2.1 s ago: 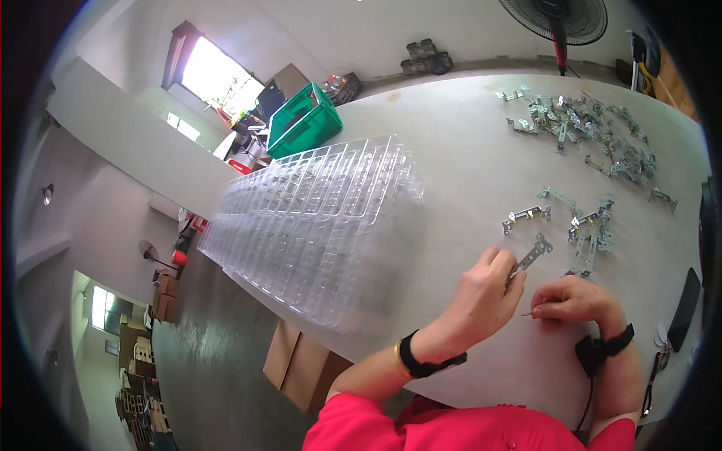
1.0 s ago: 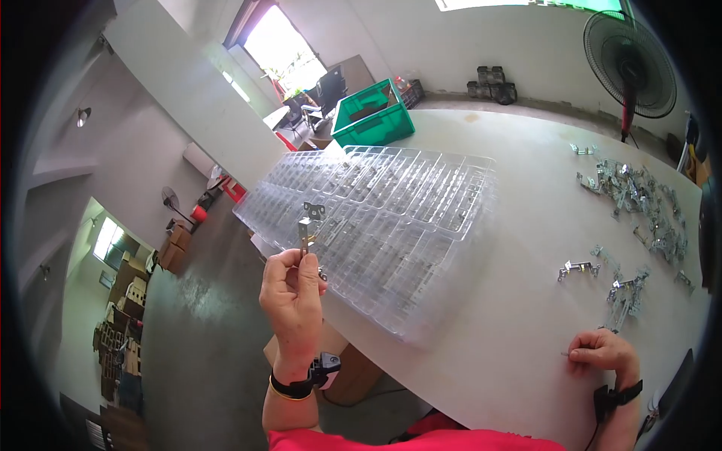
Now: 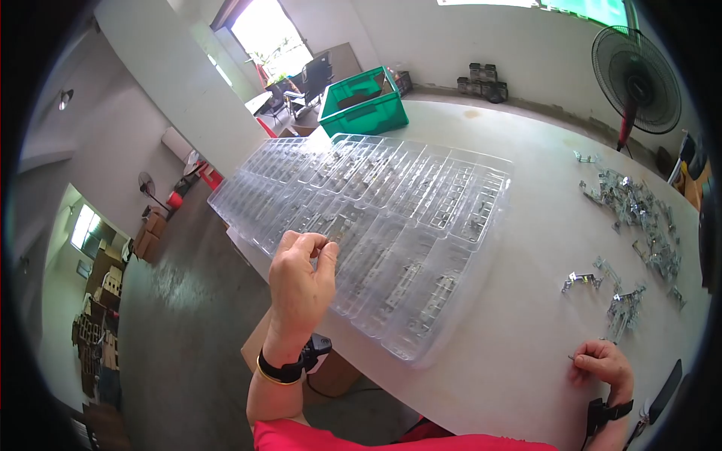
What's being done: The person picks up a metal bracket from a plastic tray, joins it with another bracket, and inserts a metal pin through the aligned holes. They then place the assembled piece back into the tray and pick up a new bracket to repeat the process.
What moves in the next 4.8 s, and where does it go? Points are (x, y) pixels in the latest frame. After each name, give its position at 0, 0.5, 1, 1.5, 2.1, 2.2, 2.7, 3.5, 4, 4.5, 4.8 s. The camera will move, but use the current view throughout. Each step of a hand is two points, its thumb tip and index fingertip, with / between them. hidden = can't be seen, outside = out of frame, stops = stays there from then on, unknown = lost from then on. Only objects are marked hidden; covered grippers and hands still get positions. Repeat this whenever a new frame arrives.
metal bracket: (329, 237) (340, 244) (347, 247) hidden hidden hidden hidden hidden hidden hidden hidden
metal bracket: (582, 280) (582, 280) (582, 280) (582, 280) (582, 280) (582, 280) (582, 280) (576, 309) (564, 319) (570, 318) (579, 325)
thin metal pin: (572, 357) (571, 357) (570, 359) (564, 379) (554, 406) stops
left hand: (331, 245)/(326, 244) (341, 250)/(334, 254) (340, 248)/(331, 251) (573, 406)/(570, 401) (600, 348)/(599, 346) (600, 340)/(600, 338) (581, 283)/(580, 273) (575, 308)/(568, 302) (560, 310)/(550, 296) (567, 322)/(568, 317) (580, 325)/(576, 323)
right hand: (578, 358)/(576, 363) (577, 359)/(576, 364) (576, 360)/(574, 365) (567, 384)/(566, 387) (564, 406)/(563, 410) stops

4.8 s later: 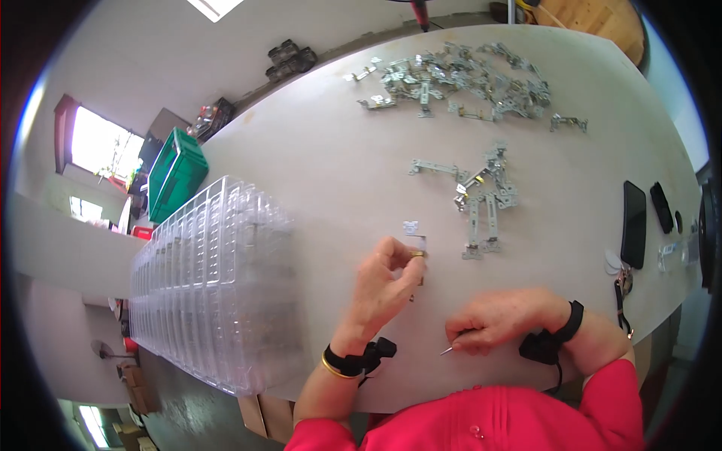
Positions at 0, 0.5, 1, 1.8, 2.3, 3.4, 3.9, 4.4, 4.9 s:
metal bracket: (419, 255) (405, 243) (410, 250) (406, 257) (407, 255) (415, 265) (400, 255) (406, 256) (416, 260)
thin metal pin: (448, 351) (444, 280) (430, 232) (433, 232) (427, 244) (427, 252) (434, 234) (430, 243) (426, 246)
left hand: (416, 257)/(408, 258) (409, 257)/(397, 251) (417, 264)/(400, 252) (399, 250)/(418, 255) (400, 250)/(411, 250) (424, 266)/(423, 260) (389, 248)/(405, 252) (395, 251)/(406, 255) (410, 260)/(417, 261)
right hand: (457, 346)/(466, 349) (448, 283)/(450, 288) (440, 235)/(438, 237) (443, 238)/(443, 242) (437, 248)/(441, 253) (438, 255)/(440, 256) (442, 239)/(445, 245) (439, 249)/(444, 250) (440, 244)/(434, 249)

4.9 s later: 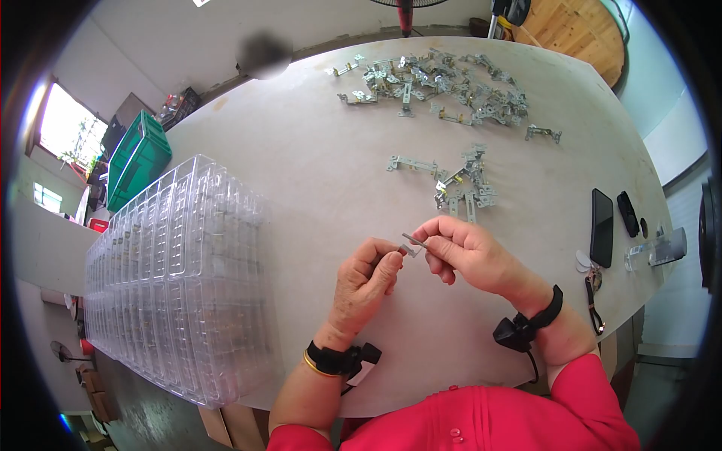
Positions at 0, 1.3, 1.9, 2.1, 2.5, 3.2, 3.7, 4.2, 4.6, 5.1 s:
metal bracket: (398, 255) (401, 254) (382, 238) (376, 251) (384, 250) (393, 251) (393, 256) (407, 266) (379, 252) (387, 253)
thin metal pin: (412, 239) (425, 235) (418, 231) (423, 224) (409, 243) (408, 249) (408, 251) (417, 239) (416, 235) (414, 240)
left hand: (395, 253)/(400, 255) (368, 240)/(409, 244) (365, 241)/(380, 225) (370, 241)/(387, 242) (384, 248)/(394, 251) (397, 254)/(399, 256) (405, 259)/(402, 259) (415, 266)/(410, 264) (375, 241)/(389, 254) (382, 245)/(394, 259)
right hand: (428, 237)/(419, 243) (429, 245)/(429, 245) (427, 231)/(421, 241) (426, 234)/(425, 241) (420, 250)/(420, 253) (422, 252)/(421, 237) (421, 256)/(422, 254) (426, 250)/(427, 244) (427, 241)/(428, 243) (424, 246)/(424, 248)

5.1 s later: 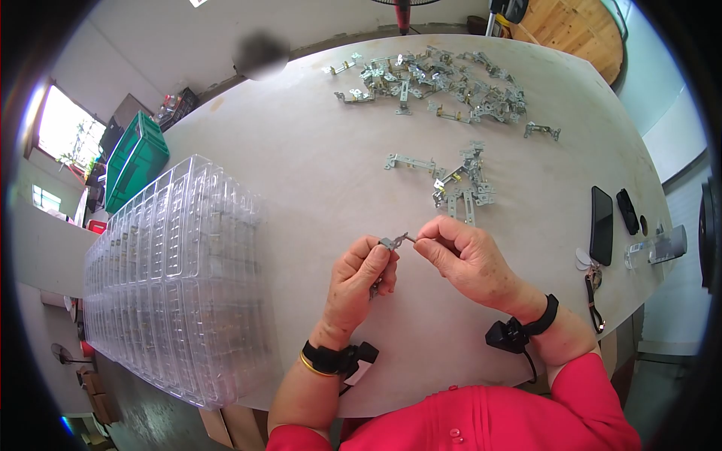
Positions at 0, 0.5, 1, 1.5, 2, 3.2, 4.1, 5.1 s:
metal bracket: (385, 253) (397, 258) (402, 271) (397, 260) (414, 249) hidden (382, 238) (381, 239)
thin metal pin: (412, 239) (408, 241) (410, 244) (411, 243) (427, 222) (412, 242) (404, 256) (407, 251)
left hand: (380, 244)/(392, 258) (397, 257)/(402, 263) (417, 276)/(407, 275) (410, 262)/(400, 260) (398, 261)/(403, 256) unknown
right hand: (422, 245)/(422, 247) (425, 239)/(418, 246) (418, 250)/(416, 253) (422, 243)/(420, 248) (435, 225)/(433, 231) (427, 245)/(429, 244) (416, 261)/(419, 265) (418, 256)/(420, 263)

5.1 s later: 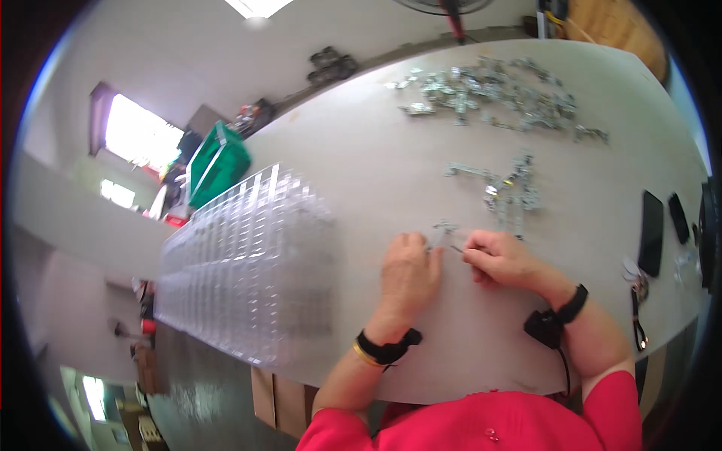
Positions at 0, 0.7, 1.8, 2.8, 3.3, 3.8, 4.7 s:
metal bracket: (437, 238) (431, 253) (204, 237) (222, 233) hidden hidden hidden
thin metal pin: (458, 249) (460, 246) (458, 249) (459, 249) (459, 249) (457, 250) (467, 321)
left hand: (437, 246)/(423, 246) (431, 266)/(419, 268) (199, 236)/(196, 246) (226, 224)/(221, 233) (243, 234)/(238, 236) (449, 305)/(437, 301) (505, 221)/(488, 224)
right hand: (467, 254)/(469, 261) (465, 251)/(471, 256) (466, 254)/(471, 259) (466, 255)/(472, 260) (467, 255)/(472, 260) (467, 255)/(469, 263) (481, 318)/(485, 318)

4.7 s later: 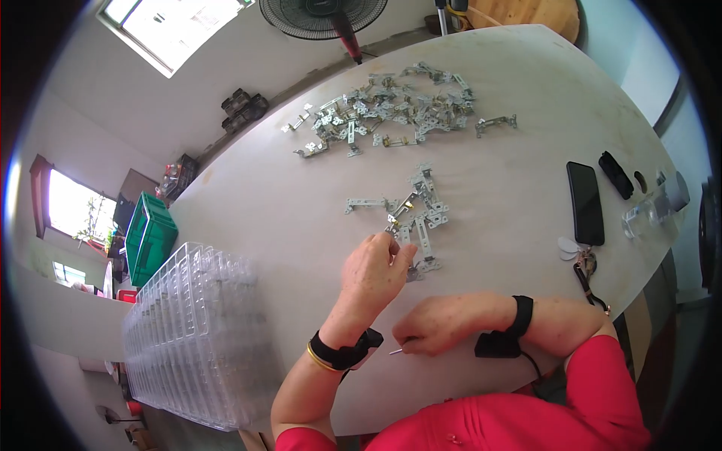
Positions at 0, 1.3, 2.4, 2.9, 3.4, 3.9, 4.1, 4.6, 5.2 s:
thin metal pin: (396, 352) (389, 280) (368, 292) (367, 290) (373, 288) (372, 288) (376, 287) (386, 279) (388, 284)
metal bracket: (405, 240) (361, 283) (357, 284) (356, 283) (352, 283) (347, 285) (350, 284) (351, 287) (355, 289)
slotted metal bracket: (424, 241) (424, 241) (380, 268) (378, 267) (376, 266) (372, 265) (373, 263) (377, 260) (383, 259)
left hand: (409, 247)/(394, 254) (364, 291)/(352, 296) (360, 294)/(354, 299) (358, 293)/(353, 299) (356, 293)/(352, 297) (352, 296)/(351, 298) (352, 297)/(351, 298) (350, 299)/(346, 300) (357, 303)/(357, 304)
right hand: (408, 346)/(415, 343) (401, 287)/(404, 280) (374, 299)/(372, 297) (375, 298)/(371, 297) (378, 293)/(377, 293) (380, 295)/(379, 292) (383, 293)/(383, 290) (394, 287)/(394, 285) (397, 290)/(396, 287)

